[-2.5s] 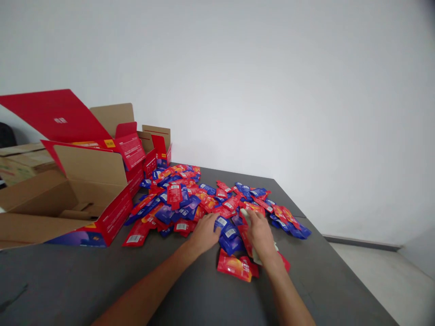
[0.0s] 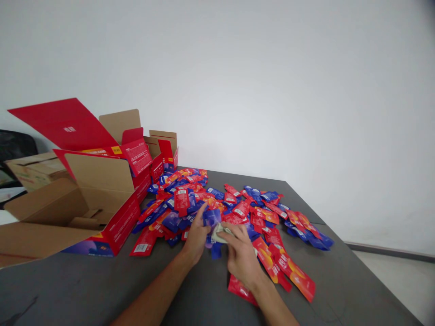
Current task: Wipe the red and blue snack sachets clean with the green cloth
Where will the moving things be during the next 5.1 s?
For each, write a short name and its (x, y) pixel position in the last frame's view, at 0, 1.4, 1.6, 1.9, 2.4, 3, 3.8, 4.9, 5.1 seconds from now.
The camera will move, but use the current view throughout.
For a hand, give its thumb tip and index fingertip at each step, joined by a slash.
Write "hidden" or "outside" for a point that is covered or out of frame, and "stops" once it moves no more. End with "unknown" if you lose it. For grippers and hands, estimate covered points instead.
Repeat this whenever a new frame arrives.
pale green cloth: (222, 235) (235, 223) (232, 222) (216, 237) (222, 236) (227, 235) (246, 251) (227, 235) (227, 231)
blue snack sachet: (213, 228) (225, 237) (227, 238) (220, 224) (221, 225) (205, 208) (181, 213) stops
red and orange snack sachet: (243, 290) (243, 290) (243, 290) (243, 290) (243, 290) (243, 290) hidden (218, 230) (219, 232)
left hand: (262, 231)/(253, 205) (267, 221)/(276, 220) (267, 222)/(276, 218) (259, 215)/(266, 210) (263, 221)/(265, 212) (253, 218)/(253, 201) unknown
right hand: (281, 249)/(263, 238) (287, 239)/(275, 223) (286, 240)/(273, 224) (274, 257)/(252, 240) (281, 259)/(258, 249) (285, 248)/(266, 236) (299, 243)/(284, 229) (280, 249)/(262, 231) (285, 248)/(267, 230)

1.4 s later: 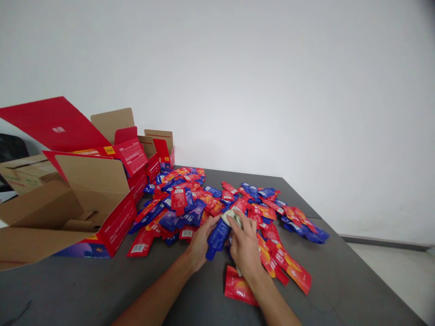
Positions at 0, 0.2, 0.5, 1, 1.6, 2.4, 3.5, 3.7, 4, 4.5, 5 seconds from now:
pale green cloth: (231, 222) (228, 221) (212, 237) (218, 235) (223, 234) (244, 249) (223, 234) (223, 230) (228, 226) (231, 244) (217, 233)
blue snack sachet: (218, 236) (220, 237) (214, 223) (214, 224) (198, 208) (173, 213) stops
red and orange snack sachet: (241, 287) (241, 287) (241, 287) (241, 287) (241, 287) hidden (211, 230) (213, 231) (217, 230) (215, 224) (217, 230)
left hand: (263, 218)/(273, 217) (264, 219)/(272, 216) (255, 213)/(262, 208) (259, 218)/(261, 210) (250, 216)/(249, 200) unknown
right hand: (284, 235)/(272, 220) (283, 236)/(269, 221) (271, 254)/(249, 238) (277, 256)/(255, 246) (281, 244)/(262, 233) (296, 239)/(281, 226) (276, 245)/(259, 229) (282, 245)/(263, 227) (284, 241)/(269, 222) (285, 233)/(277, 217) (271, 246)/(255, 233)

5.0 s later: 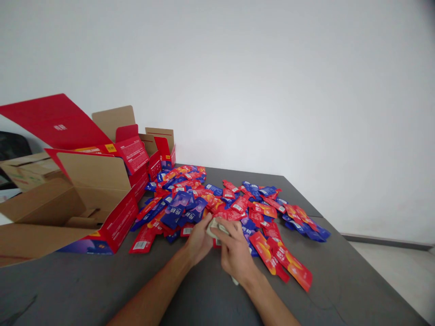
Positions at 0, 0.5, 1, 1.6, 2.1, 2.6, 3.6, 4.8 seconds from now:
pale green cloth: (218, 230) (223, 226) (227, 232) (248, 250) (247, 244) (234, 239) (217, 233) (217, 233)
red and orange snack sachet: (219, 227) (219, 240) (201, 208) (160, 265) stops
blue snack sachet: (234, 237) (234, 237) (234, 237) (234, 237) (236, 235) (215, 230) (218, 229) (216, 226)
left hand: (259, 215)/(269, 221) (265, 220)/(272, 223) (252, 210)/(250, 201) (261, 227)/(269, 218) (276, 235)/(286, 229) (264, 216)/(264, 221) (260, 213)/(271, 219) (258, 213)/(270, 211)
right hand: (273, 243)/(256, 230) (279, 244)/(261, 230) (285, 247)/(265, 233) (298, 241)/(287, 225) (300, 234)/(288, 219) (288, 231)/(276, 218) (276, 249)/(254, 236) (275, 242)/(258, 232)

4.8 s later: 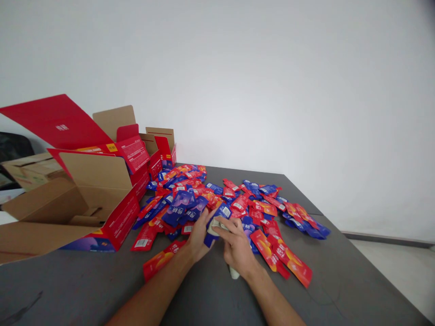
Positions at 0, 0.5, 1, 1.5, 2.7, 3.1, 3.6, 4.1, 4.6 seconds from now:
pale green cloth: (218, 230) (213, 235) (239, 245) (248, 244) (245, 243) (235, 233) (234, 229) (215, 233) (230, 245)
blue snack sachet: (217, 224) (216, 217) (198, 205) (180, 214) stops
red and orange snack sachet: hidden hidden hidden (231, 213) (227, 222) (221, 227) (223, 232) (218, 218) (216, 220)
left hand: (259, 211)/(270, 209) (259, 212)/(268, 209) (251, 214)/(249, 198) (266, 224)/(273, 213) (273, 235)/(275, 217) (269, 219)/(276, 211) (269, 216)/(278, 216) (262, 215)/(265, 211) (263, 218)/(259, 206)
right hand: (275, 239)/(258, 229) (269, 251)/(247, 239) (290, 238)/(275, 223) (299, 232)/(290, 219) (297, 232)/(286, 218) (288, 232)/(275, 215) (287, 234)/(273, 216) (272, 251)/(250, 238) (281, 231)/(272, 218)

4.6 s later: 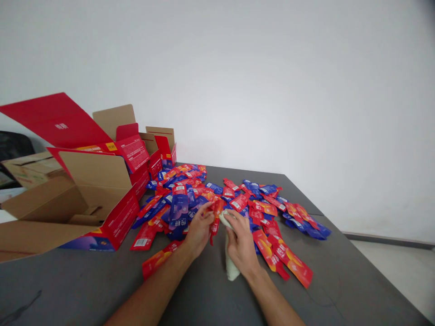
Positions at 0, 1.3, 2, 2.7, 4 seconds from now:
pale green cloth: (229, 244) (219, 235) (249, 248) (247, 245) (223, 241)
red and orange snack sachet: (215, 220) (215, 217) (166, 209) (150, 235) (150, 235)
red and orange snack sachet: hidden hidden (240, 204) (240, 204) (216, 224)
left hand: (263, 218)/(259, 206) (262, 215)/(261, 204) (232, 209)/(233, 199) (272, 218)/(275, 218) (263, 211)/(271, 209)
right hand: (280, 231)/(272, 218) (276, 248)/(254, 236) (299, 233)/(288, 221) (299, 234)/(286, 222) (275, 235)/(261, 224)

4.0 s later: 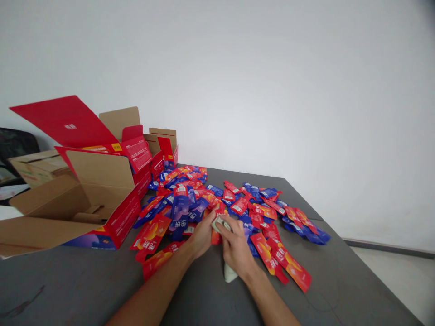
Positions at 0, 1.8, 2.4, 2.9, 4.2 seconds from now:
pale green cloth: (224, 241) (219, 240) (221, 233) (222, 239) (253, 255)
red and orange snack sachet: (217, 225) (215, 224) (215, 223) (216, 222) (164, 209)
right hand: (275, 237)/(262, 225) (270, 243)/(253, 232) (274, 244)/(255, 229) (274, 243)/(258, 233) (303, 238)/(292, 225)

